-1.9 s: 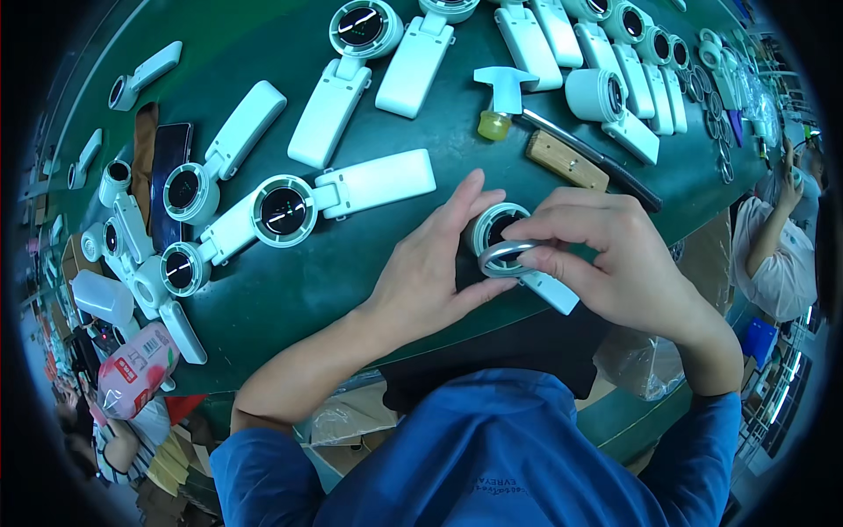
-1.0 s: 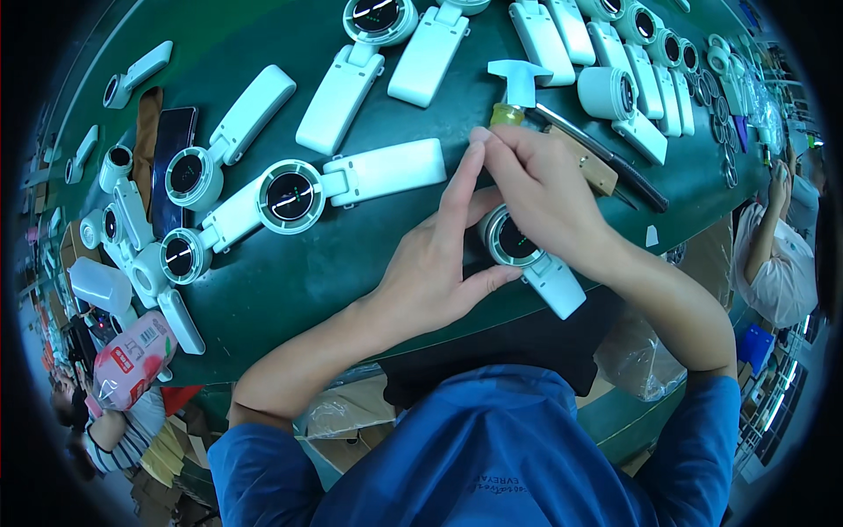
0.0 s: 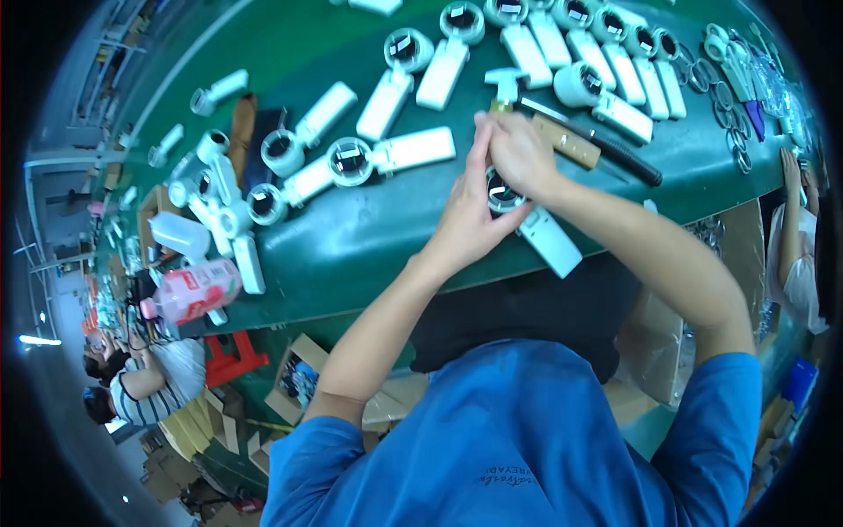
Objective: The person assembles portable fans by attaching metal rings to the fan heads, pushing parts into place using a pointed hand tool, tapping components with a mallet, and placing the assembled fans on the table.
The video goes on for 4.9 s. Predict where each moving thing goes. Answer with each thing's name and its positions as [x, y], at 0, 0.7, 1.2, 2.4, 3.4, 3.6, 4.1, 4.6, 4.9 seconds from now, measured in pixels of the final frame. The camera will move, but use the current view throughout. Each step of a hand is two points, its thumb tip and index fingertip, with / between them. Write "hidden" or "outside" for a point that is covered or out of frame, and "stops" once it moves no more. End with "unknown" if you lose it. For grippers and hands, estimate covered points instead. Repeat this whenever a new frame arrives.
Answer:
white folding fan: [529, 217] [503, 187] [267, 61] [234, 76] stops
white folding fan: [374, 5] [374, 5] [374, 5] [494, 162] [501, 211] [522, 221] [527, 215] [490, 222] [487, 233]
wooden-handled awl: [568, 142] [568, 142] [568, 142] [568, 142] [697, 302] [685, 311] [674, 286] [614, 259] [607, 269]
silver metal ring: [504, 190] [478, 154] hidden hidden hidden hidden hidden hidden hidden
left hand: [526, 207]/[479, 122] [503, 173]/[478, 117] [257, 52]/[232, 62] [537, 162]/[494, 103] [534, 215]/[497, 142] [545, 211]/[545, 211] [552, 211]/[548, 207] [521, 216]/[512, 215] [523, 216]/[518, 218]
right hand: [478, 116]/[482, 137] [723, 135]/[720, 135] [720, 145]/[719, 145] [526, 233]/[536, 157] [656, 357]/[702, 253] [654, 375]/[694, 257] [639, 333]/[678, 252] [589, 281]/[615, 235] [614, 286]/[628, 257]

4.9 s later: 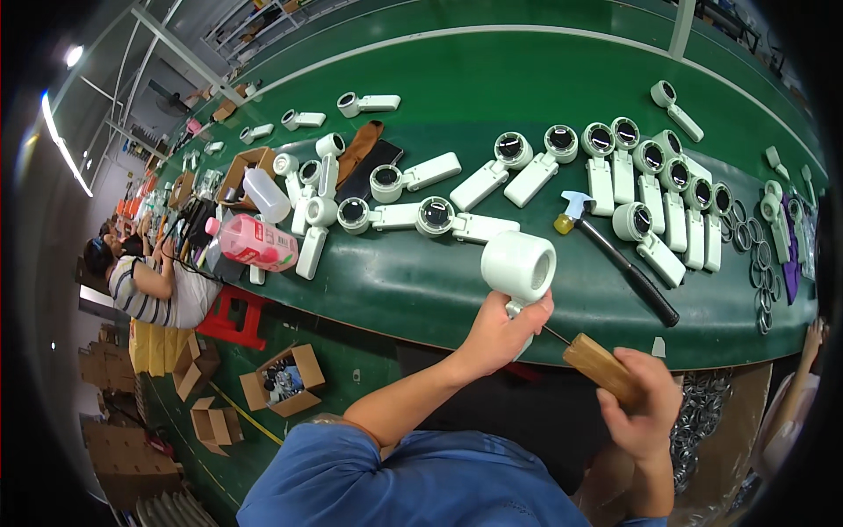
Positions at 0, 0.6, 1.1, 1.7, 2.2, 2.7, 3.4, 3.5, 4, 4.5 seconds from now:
white folding fan: [519, 285] [546, 333] [540, 315] [545, 340] [546, 343] [427, 284] [501, 318] [497, 321] [517, 341] [520, 339]
wooden-handled awl: [603, 370] [588, 403] [598, 381] [601, 414] [603, 420] [616, 279] [615, 302] stops
left hand: [551, 303]/[548, 305] [568, 357]/[560, 346] [557, 338]/[553, 338] [574, 372]/[562, 352] [565, 371]/[554, 361] [477, 285]/[482, 273] [536, 288]/[539, 261] [529, 288]/[532, 261] [525, 313]/[543, 275] [507, 314]/[518, 261]
right hand: [604, 388]/[622, 359] [588, 414]/[590, 373] [617, 393]/[613, 364] [601, 429]/[608, 402] [605, 413]/[587, 406] [603, 302]/[621, 276] [595, 333]/[598, 306] [685, 274]/[689, 267] [752, 267]/[757, 264] [761, 269]/[766, 268]

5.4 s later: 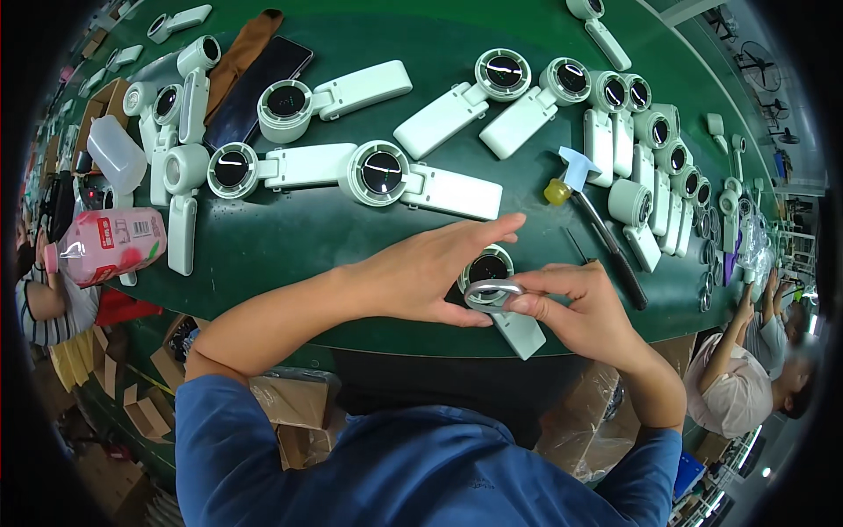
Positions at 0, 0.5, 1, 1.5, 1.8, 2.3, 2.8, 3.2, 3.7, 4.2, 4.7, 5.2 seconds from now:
white folding fan: [502, 303] [498, 303] [501, 304] [527, 320] [530, 316] [526, 315] [529, 310] [529, 301] [508, 312] [516, 315] [517, 305] [534, 309]
silver metal ring: [494, 295] [490, 296] [492, 292] [514, 288] [521, 286] [529, 279] [526, 279] [513, 306] [507, 307] [511, 281] [500, 277] [501, 280]
left hand: [478, 324]/[520, 217] [481, 322]/[519, 225] [489, 320]/[509, 218] [514, 323]/[519, 206] [520, 322]/[542, 212] [523, 316]/[549, 218] [522, 313]/[537, 212] [507, 323]/[531, 216] [502, 328]/[519, 212] [504, 324]/[513, 202] [507, 310]/[517, 196] [510, 305]/[518, 189]
right hand: [516, 304]/[506, 283] [513, 308]/[508, 286] [517, 304]/[513, 280] [513, 211]/[502, 215] [525, 202]/[519, 201] [538, 199]/[530, 195] [528, 222]/[519, 222] [535, 317]/[534, 297] [532, 313]/[527, 290] [530, 238]/[522, 216] [505, 206]/[505, 206] [502, 208]/[508, 211]

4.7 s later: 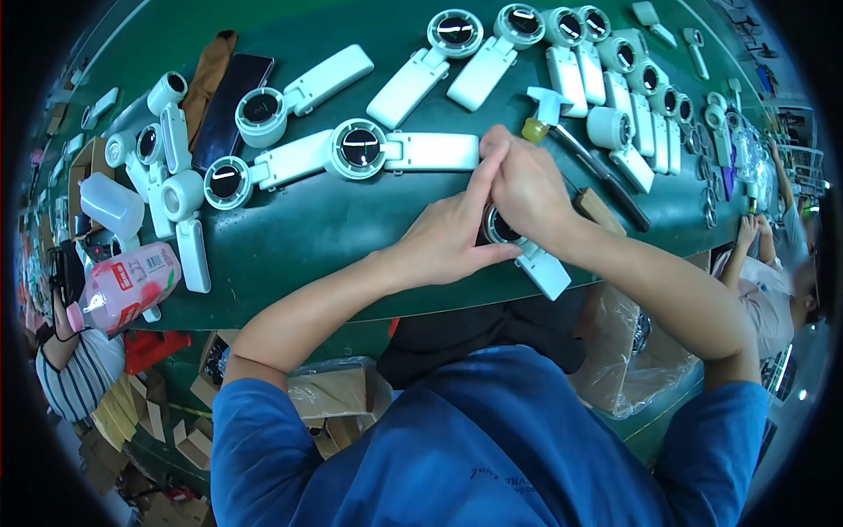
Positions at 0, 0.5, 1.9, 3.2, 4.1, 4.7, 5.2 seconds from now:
white folding fan: [526, 250] [546, 247] [580, 236] [67, 138] stops
white folding fan: outside outside outside outside [441, 231] [564, 314] [498, 241]
silver metal ring: hidden hidden hidden [536, 210] [602, 261] [675, 330] [592, 214]
left hand: [513, 255]/[500, 143] [515, 249]/[499, 137] [533, 336]/[497, 260] [154, 92]/[151, 55] [515, 361]/[292, 220] [582, 368]/[681, 382] [495, 229]/[461, 172]
right hand: [491, 156]/[491, 156] [489, 158]/[496, 160] [606, 216]/[532, 242] [510, 211]/[518, 179] [526, 295]/[555, 243] [569, 358]/[576, 322] [570, 211]/[559, 219]

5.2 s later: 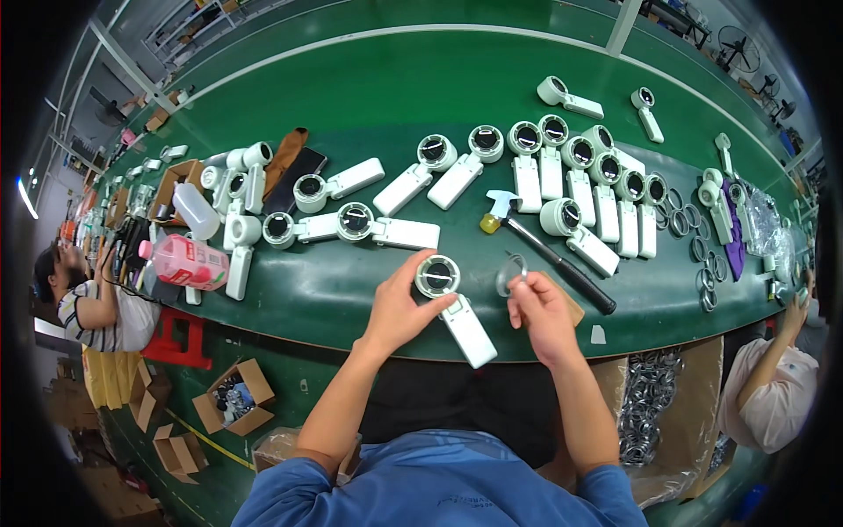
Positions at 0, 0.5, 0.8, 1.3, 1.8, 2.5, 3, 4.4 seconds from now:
white folding fan: [453, 307] [485, 305] [485, 305] [485, 305] [478, 296] [488, 307] [372, 81] [372, 81]
silver metal ring: [512, 275] [509, 270] [475, 258] [473, 270] [467, 277] [480, 278] [355, 71] [355, 71]
left hand: [451, 297]/[432, 253] [472, 299]/[452, 257] [483, 292]/[478, 288] [460, 304]/[454, 242] [469, 317]/[466, 239] [471, 295]/[455, 224] [467, 289]/[449, 230] [549, 372]/[546, 367]
right hand: [515, 285]/[510, 294] [531, 305]/[509, 292] [493, 303]/[483, 272] [499, 278]/[491, 259] [490, 292]/[485, 275] [471, 217]/[467, 228] [498, 303]/[516, 275] [382, 204]/[355, 208]

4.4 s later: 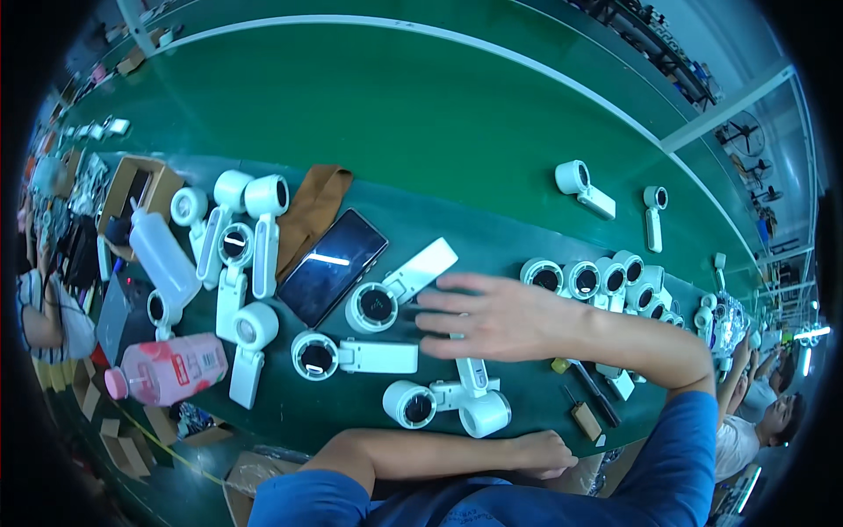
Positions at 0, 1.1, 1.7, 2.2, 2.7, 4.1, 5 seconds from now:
white folding fan: [584, 188] [564, 181] [657, 356] [566, 407] [532, 403] [559, 448] [548, 436]
silver metal ring: hidden hidden hidden hidden [667, 407] [650, 429] [550, 417]
left hand: [563, 468]/[560, 463] [569, 459]/[568, 457] [561, 448]/[564, 446] [594, 418]/[606, 392] [542, 397]/[545, 368] [569, 433]/[583, 428] [533, 435]/[534, 414]
right hand: [471, 337]/[436, 337] [589, 209]/[581, 175] [680, 429]/[635, 388] [559, 434]/[580, 411] [666, 404]/[674, 399] [647, 453]/[643, 445] [568, 419]/[553, 413]

